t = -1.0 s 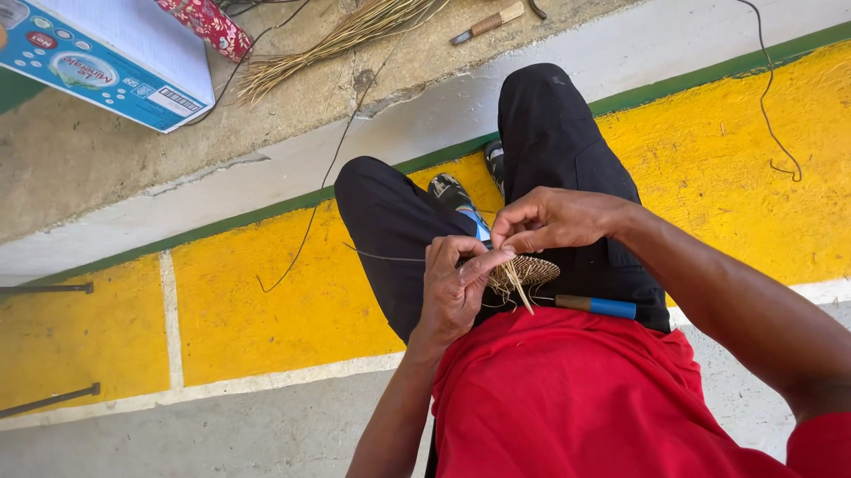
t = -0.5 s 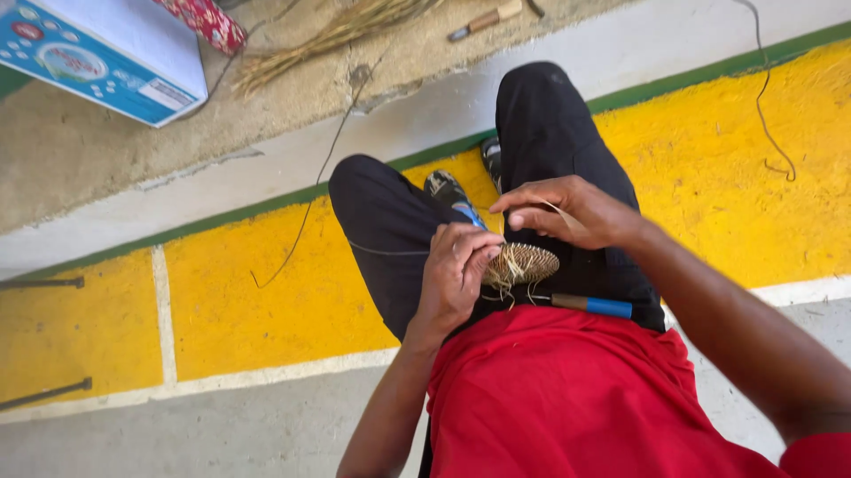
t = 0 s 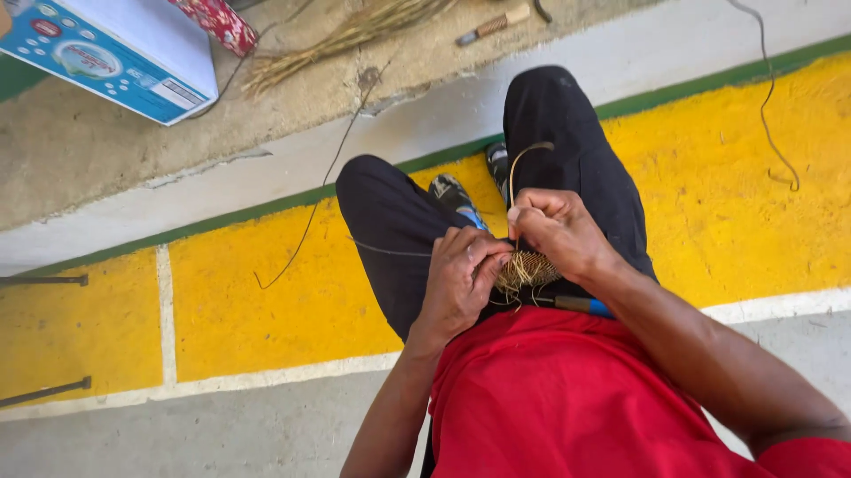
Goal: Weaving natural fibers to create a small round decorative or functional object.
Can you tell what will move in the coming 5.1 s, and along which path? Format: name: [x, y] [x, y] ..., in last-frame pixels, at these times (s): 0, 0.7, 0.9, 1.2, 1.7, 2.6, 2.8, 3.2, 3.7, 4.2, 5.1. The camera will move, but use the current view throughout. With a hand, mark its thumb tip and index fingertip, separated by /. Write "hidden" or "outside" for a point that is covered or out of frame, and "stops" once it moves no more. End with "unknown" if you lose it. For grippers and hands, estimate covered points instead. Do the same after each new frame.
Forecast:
thin pale fiber strand: [513, 173] [536, 217] [536, 217] [539, 241] [513, 237] [512, 218] [521, 250] [530, 212] [531, 241] [506, 247] [480, 198]
left hand: [507, 253]/[506, 245] [495, 249]/[511, 235] [494, 247]/[511, 233] [501, 250]/[513, 235] [505, 255]/[518, 244] [499, 238]/[507, 228] stops
right hand: [514, 210]/[520, 231] [531, 260]/[530, 248] [529, 260]/[527, 247] [525, 260]/[520, 247] [524, 217]/[520, 211] [518, 189]/[515, 193] [551, 294]/[534, 259] [531, 253]/[531, 241] [525, 252]/[520, 241] [511, 226]/[508, 219] [501, 202]/[515, 206]

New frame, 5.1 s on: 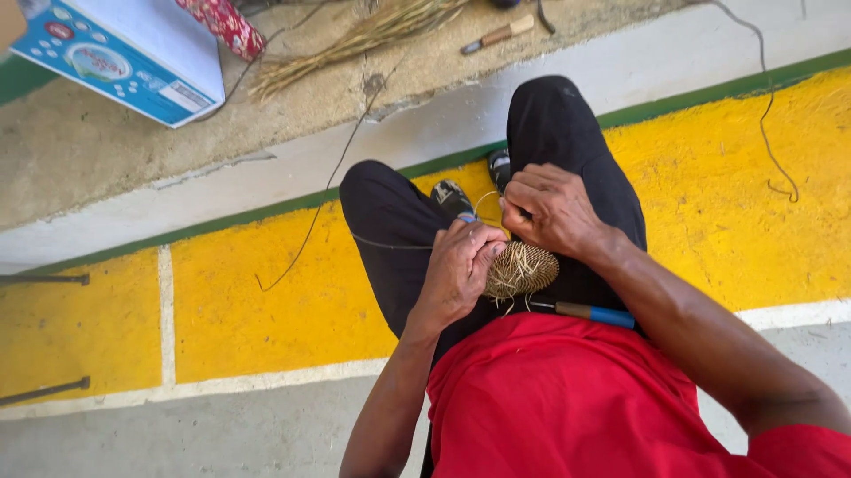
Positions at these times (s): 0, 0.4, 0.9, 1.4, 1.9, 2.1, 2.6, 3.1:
small round woven fiber piece: [519, 270] [513, 268] [512, 273] [507, 277] [520, 279] [519, 280] [503, 298] [494, 302]
thin pale fiber strand: [484, 198] [527, 257] [532, 224] [523, 248] [513, 266] [513, 217] [514, 266] [523, 271]
left hand: [502, 244]/[503, 242] [497, 244]/[509, 234] [490, 253]/[508, 234] [496, 251]/[512, 238] [495, 268]/[514, 254] [495, 275]/[513, 260] [498, 303]/[478, 290] [493, 314]/[469, 307]
right hand: [505, 202]/[519, 206] [554, 269]/[544, 260] [527, 252]/[529, 241] [525, 262]/[519, 251] [514, 248]/[509, 238] [529, 176]/[528, 177] [523, 307]/[527, 289] [523, 313]/[531, 298]

